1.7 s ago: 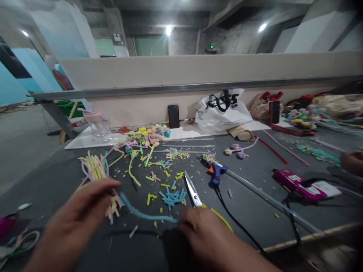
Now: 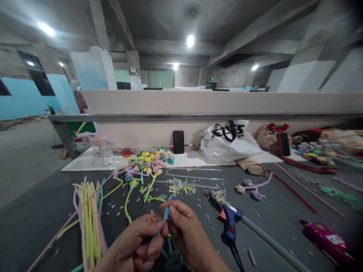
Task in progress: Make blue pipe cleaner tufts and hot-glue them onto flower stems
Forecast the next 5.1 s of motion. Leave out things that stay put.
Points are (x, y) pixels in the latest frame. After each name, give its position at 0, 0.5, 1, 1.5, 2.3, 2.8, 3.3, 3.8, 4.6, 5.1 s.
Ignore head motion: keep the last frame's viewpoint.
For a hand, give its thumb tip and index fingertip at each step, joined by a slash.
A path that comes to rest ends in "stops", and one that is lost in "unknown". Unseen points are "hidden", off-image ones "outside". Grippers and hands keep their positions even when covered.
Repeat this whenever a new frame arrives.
long blue pipe cleaner: (158, 233) (168, 220) (162, 233) (150, 271) outside outside outside outside outside (170, 218)
left hand: (165, 222)/(165, 232) (169, 224)/(169, 233) (171, 217)/(169, 230) (172, 216)/(165, 228) (169, 217)/(167, 228) (170, 217)/(166, 236) (171, 216)/(171, 229) (171, 221)/(169, 236) (173, 223)/(171, 235) (173, 224)/(169, 226)
right hand: (170, 208)/(164, 208) (170, 208)/(167, 215) (174, 203)/(167, 209) (166, 212)/(170, 214) (169, 208)/(168, 209) (169, 211)/(170, 218) (170, 209)/(170, 215) (171, 213)/(172, 219) stops

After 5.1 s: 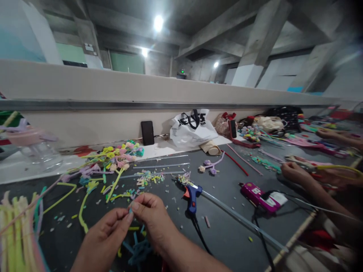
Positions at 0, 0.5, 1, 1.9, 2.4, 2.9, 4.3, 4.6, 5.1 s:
long blue pipe cleaner: (130, 211) outside outside outside outside outside outside outside outside
left hand: (134, 216)/(132, 218) (131, 212)/(131, 223) (134, 213)/(132, 225) (131, 215)/(130, 229) (126, 210)/(126, 222) (131, 212)/(123, 227) (114, 210)/(114, 217) (84, 208)/(85, 216) (90, 212)/(92, 219)
right hand: (130, 205)/(134, 210) (128, 206)/(131, 211) (129, 205)/(133, 213) (128, 208)/(133, 219) (129, 204)/(124, 200) (129, 206)/(130, 207) (135, 194)/(132, 190) (142, 207)/(132, 201) unknown

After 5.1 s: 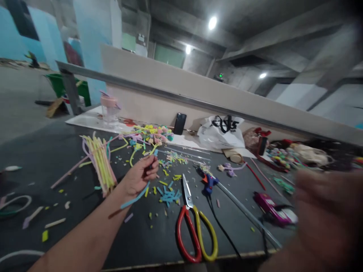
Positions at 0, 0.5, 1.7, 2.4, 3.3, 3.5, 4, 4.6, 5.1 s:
long blue pipe cleaner: (142, 193) (146, 198) outside (148, 271) outside outside outside outside outside
left hand: (155, 156)/(156, 161) (162, 161)/(160, 166) outside (158, 271)/outside outside outside outside outside (167, 260)/(154, 262)

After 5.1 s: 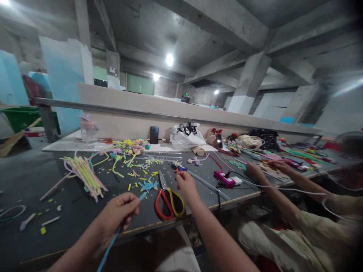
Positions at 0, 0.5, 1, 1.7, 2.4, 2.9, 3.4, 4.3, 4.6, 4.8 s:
long blue pipe cleaner: (117, 233) (117, 224) (128, 226) (146, 222) (156, 221) (153, 223) (150, 225) (147, 229) (147, 227) (147, 201)
blue hot glue gun: (181, 170) (180, 168) (194, 165) (188, 192) (182, 198) (181, 198) (179, 198) (178, 198) (183, 191) (192, 166)
left hand: (143, 199)/(137, 209) (141, 191)/(136, 200) (143, 193)/(140, 192) (145, 192)/(143, 199) (146, 189)/(142, 192) (147, 191)/(142, 195) (144, 191)/(140, 194) (143, 192)/(139, 197) (144, 189)/(140, 195) (143, 175)/(139, 177)
right hand: (175, 175)/(174, 176) (180, 164)/(181, 164) (190, 171)/(187, 169) (178, 202)/(175, 192) (172, 214)/(173, 200) (173, 214)/(172, 204) (172, 216)/(170, 208) (171, 215)/(170, 203) (173, 202)/(171, 197) (186, 172)/(184, 171)

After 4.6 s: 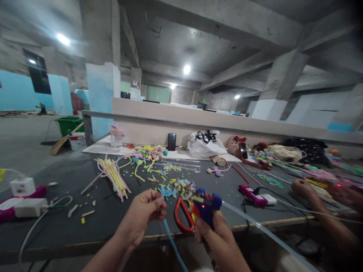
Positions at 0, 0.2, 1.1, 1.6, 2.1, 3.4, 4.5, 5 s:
long blue pipe cleaner: (170, 236) (168, 208) (160, 188) (161, 185) (155, 184) (157, 186) stops
blue hot glue gun: (206, 203) (213, 178) (203, 182) stops
left hand: (166, 196)/(162, 202) (165, 182)/(161, 184) (165, 167)/(161, 169) (165, 171)/(162, 174) (168, 171)/(167, 174) (167, 169)/(166, 171) (169, 171)/(168, 174) (169, 172)/(168, 174)
right hand: (196, 213)/(193, 208) (207, 184)/(205, 182) (202, 177)/(206, 185) (172, 182)/(168, 183) (179, 180)/(174, 179) (169, 170)/(171, 173) (173, 168)/(174, 171) (172, 168)/(173, 171)

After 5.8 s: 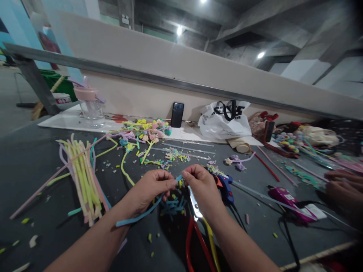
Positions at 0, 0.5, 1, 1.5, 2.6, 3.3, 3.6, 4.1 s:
long blue pipe cleaner: (150, 211) (149, 209) (147, 208) (148, 207) (147, 209) (158, 214) (164, 219) (174, 225)
small blue pipe cleaner tuft: (180, 178) (178, 178) (177, 178) (178, 177) (177, 177) (175, 169) (172, 161) (176, 166)
left hand: (178, 182)/(175, 187) (176, 180)/(173, 187) (175, 181)/(172, 187) (175, 180)/(171, 186) (175, 179)/(172, 187) (173, 175)/(172, 183) (172, 174)/(170, 180) (175, 179)/(173, 183)
right hand: (184, 172)/(185, 177) (182, 173)/(183, 177) (180, 174)/(181, 178) (181, 174)/(182, 177) (180, 172)/(182, 175) (185, 174)/(185, 173) (161, 197)/(160, 203) (165, 207)/(161, 224)

